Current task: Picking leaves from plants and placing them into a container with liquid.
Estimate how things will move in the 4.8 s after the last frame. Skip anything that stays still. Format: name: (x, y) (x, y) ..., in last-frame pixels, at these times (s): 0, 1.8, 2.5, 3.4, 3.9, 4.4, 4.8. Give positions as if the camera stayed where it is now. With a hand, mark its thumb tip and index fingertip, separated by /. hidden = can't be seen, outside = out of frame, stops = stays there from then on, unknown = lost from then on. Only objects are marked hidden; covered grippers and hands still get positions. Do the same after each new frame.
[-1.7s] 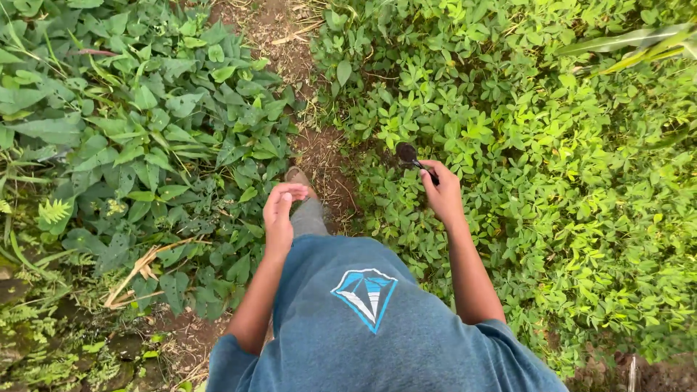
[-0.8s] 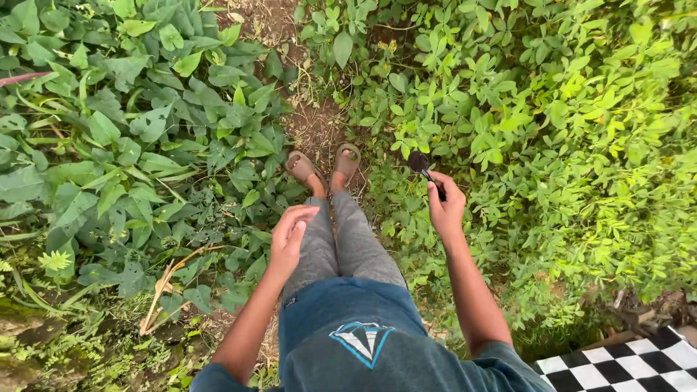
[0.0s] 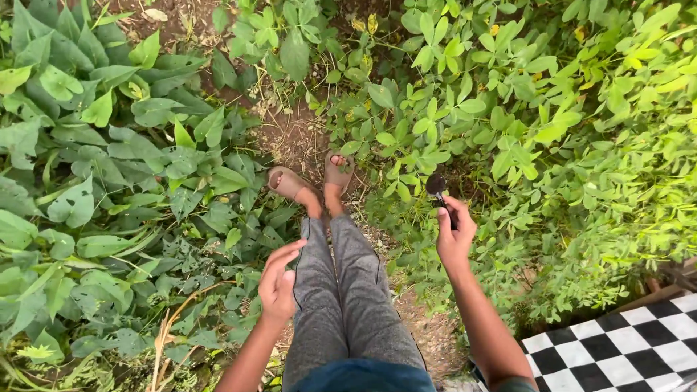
black plastic spoon: (440, 197) hidden (586, 49) (551, 127) outside outside outside
left hand: (289, 273)/(297, 255) (354, 245)/(353, 225) (328, 271)/(332, 249) outside outside outside outside

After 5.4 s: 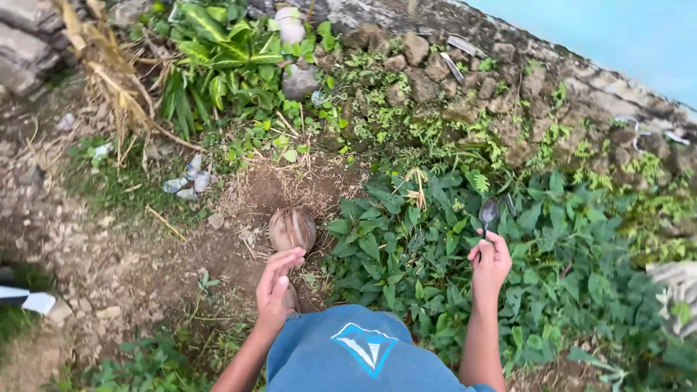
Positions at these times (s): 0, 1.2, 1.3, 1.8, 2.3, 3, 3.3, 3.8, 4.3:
black plastic spoon: (486, 222) (292, 181) (260, 178) (148, 187) (91, 133) outside outside outside outside
left hand: (285, 277)/(296, 258) (200, 389)/(205, 359) outside/(177, 365) outside/(97, 379) outside outside outside outside outside
right hand: (485, 241)/(482, 232) (304, 197)/(296, 191) (274, 194)/(266, 189) (168, 199)/(158, 196) (111, 143)/(102, 141) (16, 97)/(5, 97) outside outside outside

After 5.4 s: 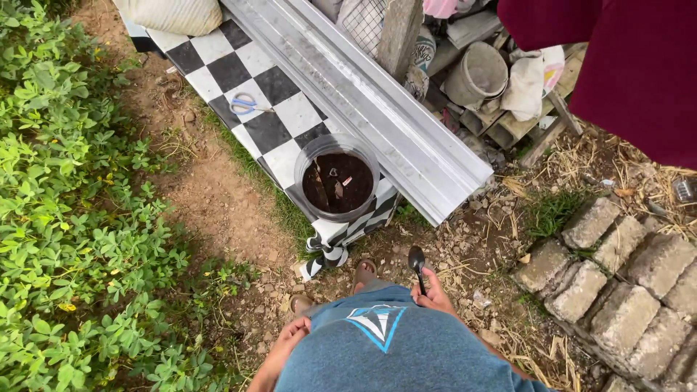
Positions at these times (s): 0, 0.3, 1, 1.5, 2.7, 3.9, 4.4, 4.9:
black plastic spoon: (418, 268) (419, 238) (374, 165) (340, 188) (348, 164) (361, 161) (371, 161) (369, 179)
left hand: (306, 325)/(307, 329) (299, 295)/(303, 296) (238, 237)/(237, 222) (220, 265)/(218, 251) (238, 238)/(249, 225) (248, 322)/(273, 293) (250, 316)/(275, 288) (256, 320)/(281, 292)
right hand: (416, 298)/(420, 265) (420, 264)/(415, 244) (384, 175)/(382, 168) (347, 187)/(354, 185) (355, 167)/(357, 166) (372, 165)/(370, 166) (381, 165)/(378, 169) (378, 181)/(384, 184)

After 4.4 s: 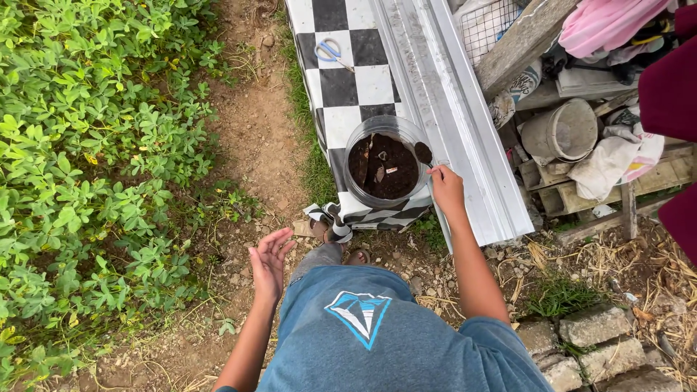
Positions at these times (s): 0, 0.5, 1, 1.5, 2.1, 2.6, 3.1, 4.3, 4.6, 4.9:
black plastic spoon: (427, 160) (415, 176) (417, 188) (416, 189) (413, 188) (415, 184) (413, 188) (410, 186) (377, 187) (300, 205)
left hand: (249, 246)/(282, 232) (252, 252)/(286, 239) (270, 240)/(290, 221) (275, 238)/(297, 221) (270, 239)/(293, 222) (272, 236)/(296, 219) (278, 237)/(301, 223) (217, 304)/(237, 283) (147, 368)/(152, 335) outside
right hand: (435, 169)/(430, 171) (422, 182)/(426, 188) (422, 195)/(426, 199) (423, 195)/(426, 199) (418, 194)/(423, 198) (419, 191)/(424, 196) (419, 194)/(422, 198) (415, 193)/(419, 196) (381, 194)/(385, 196) (310, 215)/(313, 214)

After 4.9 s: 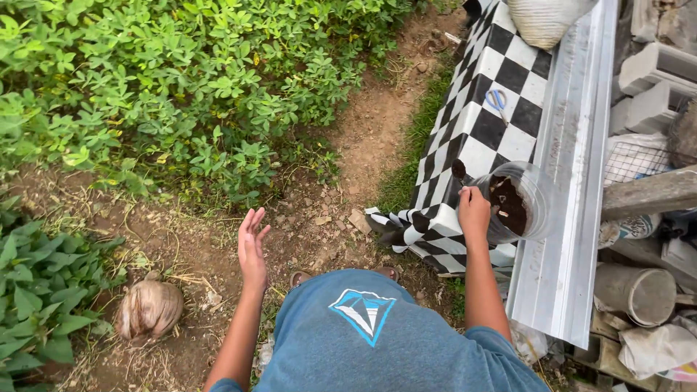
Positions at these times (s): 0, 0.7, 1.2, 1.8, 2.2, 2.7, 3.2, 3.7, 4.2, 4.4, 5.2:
black plastic spoon: (461, 176) (277, 137) (153, 134) (47, 182) outside outside outside outside outside outside outside
left hand: (247, 232)/(253, 210) (127, 347)/(122, 321) (82, 336)/(76, 315) (53, 389)/(46, 378) outside outside outside outside outside outside outside
right hand: (466, 187)/(463, 190) (286, 141)/(291, 144) (163, 131)/(169, 132) (55, 175)/(58, 175) outside outside outside outside outside outside outside

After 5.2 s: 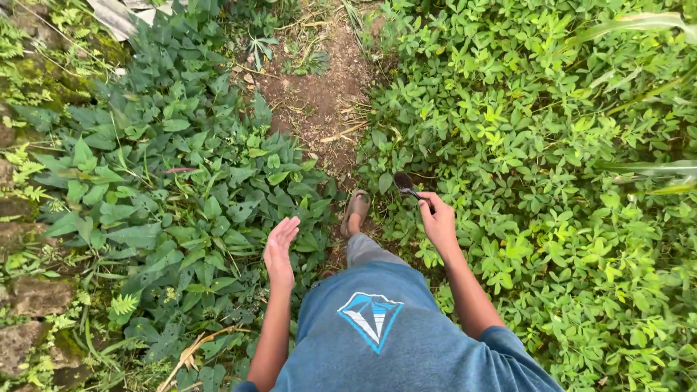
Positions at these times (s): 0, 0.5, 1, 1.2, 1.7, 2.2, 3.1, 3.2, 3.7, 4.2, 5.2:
black plastic spoon: (412, 191) (427, 121) (423, 72) (418, 47) (410, 8) (439, 74) (410, 166) (408, 169) (428, 163) hidden hidden
left hand: (271, 240)/(286, 221) (297, 145)/(312, 135) (297, 79)/(313, 78) (293, 20)/(311, 26) outside outside (400, 74)/(400, 79) (399, 76)/(399, 80) (394, 73)/(395, 76) (382, 62)/(381, 67) (375, 60)/(375, 66)
right hand: (422, 204)/(420, 198) (438, 129)/(435, 123) (431, 81)/(429, 77) (424, 54)/(424, 50) (411, 17)/(414, 15) (439, 81)/(443, 79) (410, 168)/(411, 169) (407, 171)/(409, 172) (427, 166)/(429, 165) (436, 158)/(437, 158) (438, 153)/(441, 155)

